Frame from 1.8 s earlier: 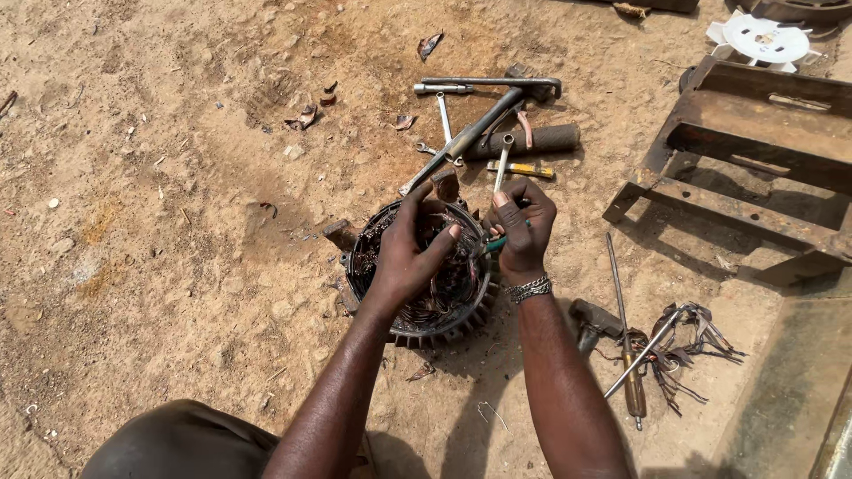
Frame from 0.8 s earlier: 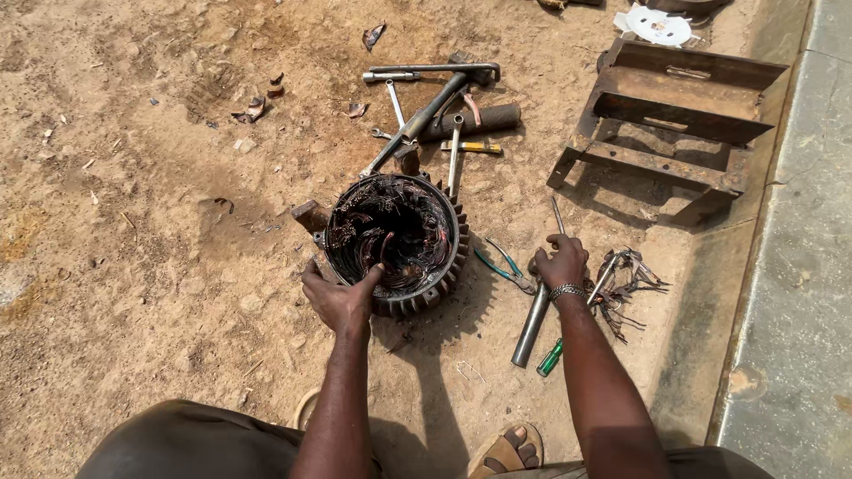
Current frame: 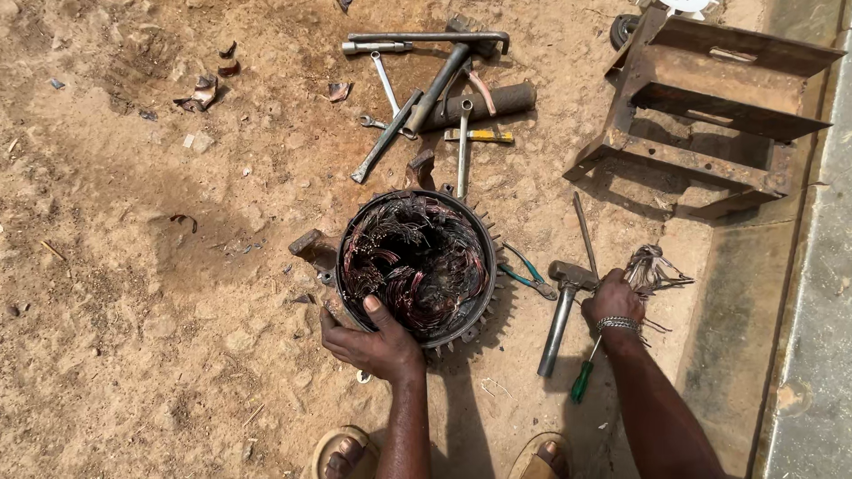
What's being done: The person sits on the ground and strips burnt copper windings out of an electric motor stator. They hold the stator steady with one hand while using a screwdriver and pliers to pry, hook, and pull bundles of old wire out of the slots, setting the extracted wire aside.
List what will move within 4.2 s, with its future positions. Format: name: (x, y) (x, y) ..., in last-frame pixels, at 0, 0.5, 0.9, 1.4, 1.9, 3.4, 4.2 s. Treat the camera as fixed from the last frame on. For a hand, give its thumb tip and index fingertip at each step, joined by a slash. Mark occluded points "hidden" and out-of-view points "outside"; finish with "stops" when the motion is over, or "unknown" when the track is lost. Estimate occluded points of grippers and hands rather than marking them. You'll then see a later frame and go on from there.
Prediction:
electric motor stator with burnt windings: (417, 270) (413, 259) (420, 254) stops
long green-handled screwdriver: (596, 346) (596, 346) (596, 346) (577, 349) (619, 275) (543, 291) (514, 291)
left hand: (367, 299)/(324, 314) (368, 279)/(322, 296) (377, 258)/(331, 281) (373, 260)/(336, 278) (363, 268)/(332, 280) stops
right hand: (595, 300)/(613, 284) (615, 301)/(634, 293) (579, 330)/(594, 328) (546, 351)/(551, 331) (604, 295)/(647, 261) (610, 324)/(575, 295) (568, 334)/(561, 297)

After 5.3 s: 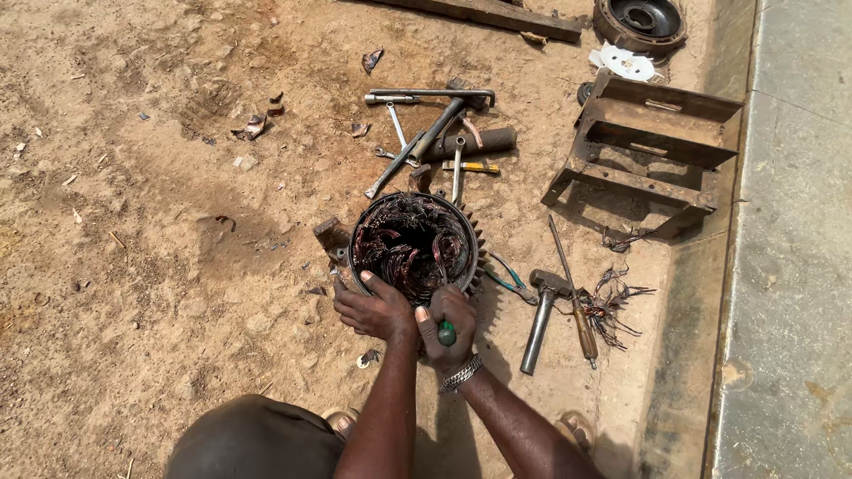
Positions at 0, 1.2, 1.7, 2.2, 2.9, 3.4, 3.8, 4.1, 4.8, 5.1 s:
teal-handled pliers: (510, 279) (510, 279) (510, 279) (510, 279) (510, 279) (502, 277) (497, 275) (500, 274) (487, 366) (479, 388)
long green-handled screwdriver: (443, 293) (515, 243) (496, 291) (469, 308) (561, 219) stops
left hand: (362, 265)/(333, 278) (364, 266)/(332, 281) (357, 264)/(327, 279) (357, 260)/(327, 276) (363, 275)/(335, 287) (357, 257)/(328, 258) (347, 257)/(323, 259) (355, 251)/(332, 250) (312, 245)/(314, 217) (248, 361)/(263, 340)
right hand: (420, 308)/(440, 323) (552, 237)/(551, 261) (509, 320)/(514, 328) (464, 364)/(485, 359) (469, 198)/(459, 194) (459, 222)/(451, 200) (503, 300)/(505, 271) (498, 300)/(506, 277) (471, 344)/(477, 356) (452, 356)/(455, 348)

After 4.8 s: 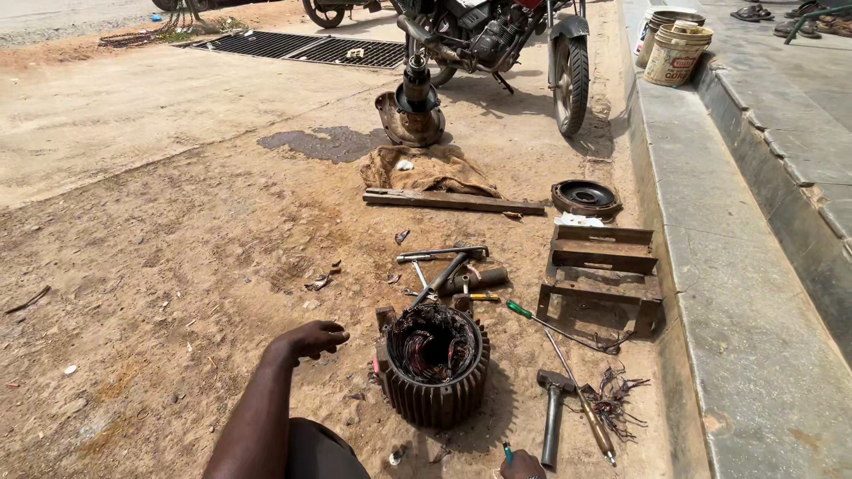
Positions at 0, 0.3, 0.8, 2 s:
teal-handled pliers: (507, 455) (496, 459) (520, 438) (480, 324)
left hand: (360, 338)/(361, 325) (306, 430)/(315, 425) outside (468, 307)/(464, 298)
right hand: (495, 450)/(503, 463) (475, 451)/(478, 446) (504, 424)/(505, 417) (494, 343)/(502, 340)

